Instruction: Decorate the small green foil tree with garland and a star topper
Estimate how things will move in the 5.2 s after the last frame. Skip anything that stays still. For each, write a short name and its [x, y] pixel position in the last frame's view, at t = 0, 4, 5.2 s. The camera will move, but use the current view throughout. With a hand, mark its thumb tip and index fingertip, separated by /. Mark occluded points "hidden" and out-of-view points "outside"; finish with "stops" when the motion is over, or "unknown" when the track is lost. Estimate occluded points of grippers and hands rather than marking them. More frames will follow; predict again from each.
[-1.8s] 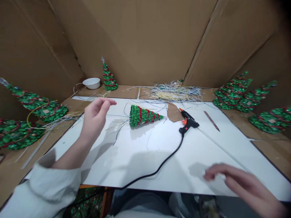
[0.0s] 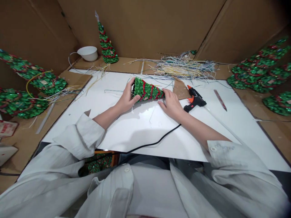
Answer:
small green foil tree with red garland: [146, 90] [149, 81] [149, 81]
thin yellow wire strand: hidden [159, 83] [139, 80]
left hand: [140, 98]/[136, 78] [125, 85]/[123, 78] [120, 86]/[122, 84]
right hand: [160, 100]/[162, 89] [165, 85]/[163, 85] [161, 71]/[158, 74]

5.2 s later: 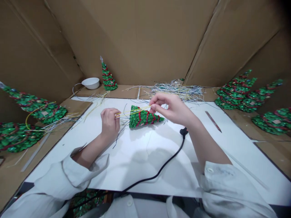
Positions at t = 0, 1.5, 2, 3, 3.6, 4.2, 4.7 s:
thin yellow wire strand: [135, 111] [136, 112] [136, 111] [137, 110] [137, 106] [157, 101] [171, 96]
left hand: [118, 116]/[120, 113] [127, 125]/[128, 125] [128, 126]/[129, 122] [128, 125]/[128, 124] [127, 126]/[128, 126] [111, 118]/[108, 117] [112, 110]/[111, 107]
right hand: [154, 106]/[151, 108] [129, 123]/[129, 122] [129, 125]/[131, 125] [130, 126]/[131, 129] [131, 127]/[136, 130] [155, 98]/[162, 101] [176, 78]/[180, 86]

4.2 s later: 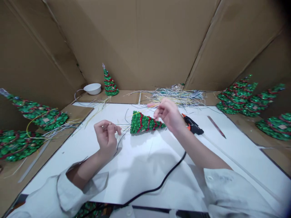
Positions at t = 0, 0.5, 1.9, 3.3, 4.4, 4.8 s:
small green foil tree with red garland: [145, 123] [145, 123] [145, 123] [145, 123] [139, 126] [138, 125]
thin yellow wire strand: [159, 108] [173, 103] [149, 124] [167, 121] [172, 130] [170, 133]
left hand: [112, 125]/[110, 125] [113, 116]/[112, 113] [126, 131]/[131, 131] [132, 120]/[135, 122] [124, 118]/[128, 119] [119, 113]/[130, 119]
right hand: [157, 104]/[164, 108] [178, 85]/[182, 93] [168, 110]/[162, 124] [164, 129]/[163, 122] [159, 120]/[164, 128] [158, 121]/[163, 129]

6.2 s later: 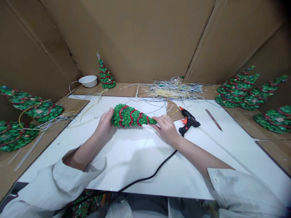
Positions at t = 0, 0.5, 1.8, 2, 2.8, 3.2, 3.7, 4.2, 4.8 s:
small green foil tree with red garland: [130, 117] [131, 119] [135, 128] [135, 128] [124, 121] [124, 121] [127, 121] stops
thin yellow wire strand: [167, 111] [168, 110] [168, 107] [168, 107] [149, 130] [149, 128] [160, 117] [151, 114] [147, 116]
left hand: [113, 107]/[120, 111] [121, 115]/[125, 113] [134, 148]/[126, 144] [134, 148]/[125, 147] [118, 118]/[117, 118] [120, 115]/[121, 117] [124, 114]/[126, 116] [123, 117]/[128, 117] [120, 124]/[128, 118]
right hand: [150, 125]/[151, 119] [152, 123]/[154, 120] [161, 120]/[158, 115] [161, 118]/[158, 113] [153, 129]/[143, 122] [151, 125]/[146, 114] [150, 115]/[150, 121] [151, 115]/[144, 117] [144, 118]/[140, 119]

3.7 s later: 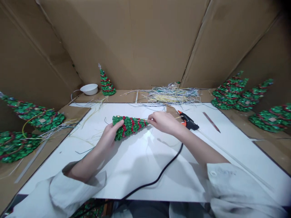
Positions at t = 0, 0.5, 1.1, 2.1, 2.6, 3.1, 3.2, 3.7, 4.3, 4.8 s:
thin yellow wire strand: [160, 121] [152, 119] [148, 121] [147, 122] [147, 121] [144, 117] [144, 117] [141, 119] [142, 119] [143, 117]
left hand: [126, 120]/[128, 122] [125, 123]/[130, 122] [123, 130]/[129, 123] [121, 124]/[128, 123] [121, 122]/[127, 122] [120, 121]/[126, 122] [120, 121]/[127, 121] [118, 119]/[127, 119] [117, 119]/[130, 119] [118, 118]/[131, 116]
right hand: [150, 120]/[151, 125] [151, 120]/[145, 122] [145, 123]/[142, 124] [142, 122]/[142, 124] [143, 122]/[142, 124] [141, 119]/[139, 122] [141, 120]/[140, 121] [138, 118]/[137, 121] [141, 119]/[137, 121] [140, 117]/[140, 120]

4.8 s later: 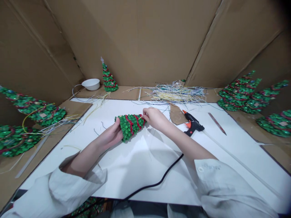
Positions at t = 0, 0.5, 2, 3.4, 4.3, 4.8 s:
thin yellow wire strand: [146, 116] [145, 116] [145, 116] [142, 118] [141, 119] [140, 118]
left hand: [121, 116]/[134, 114] [121, 116]/[135, 115] [120, 118]/[133, 119] stops

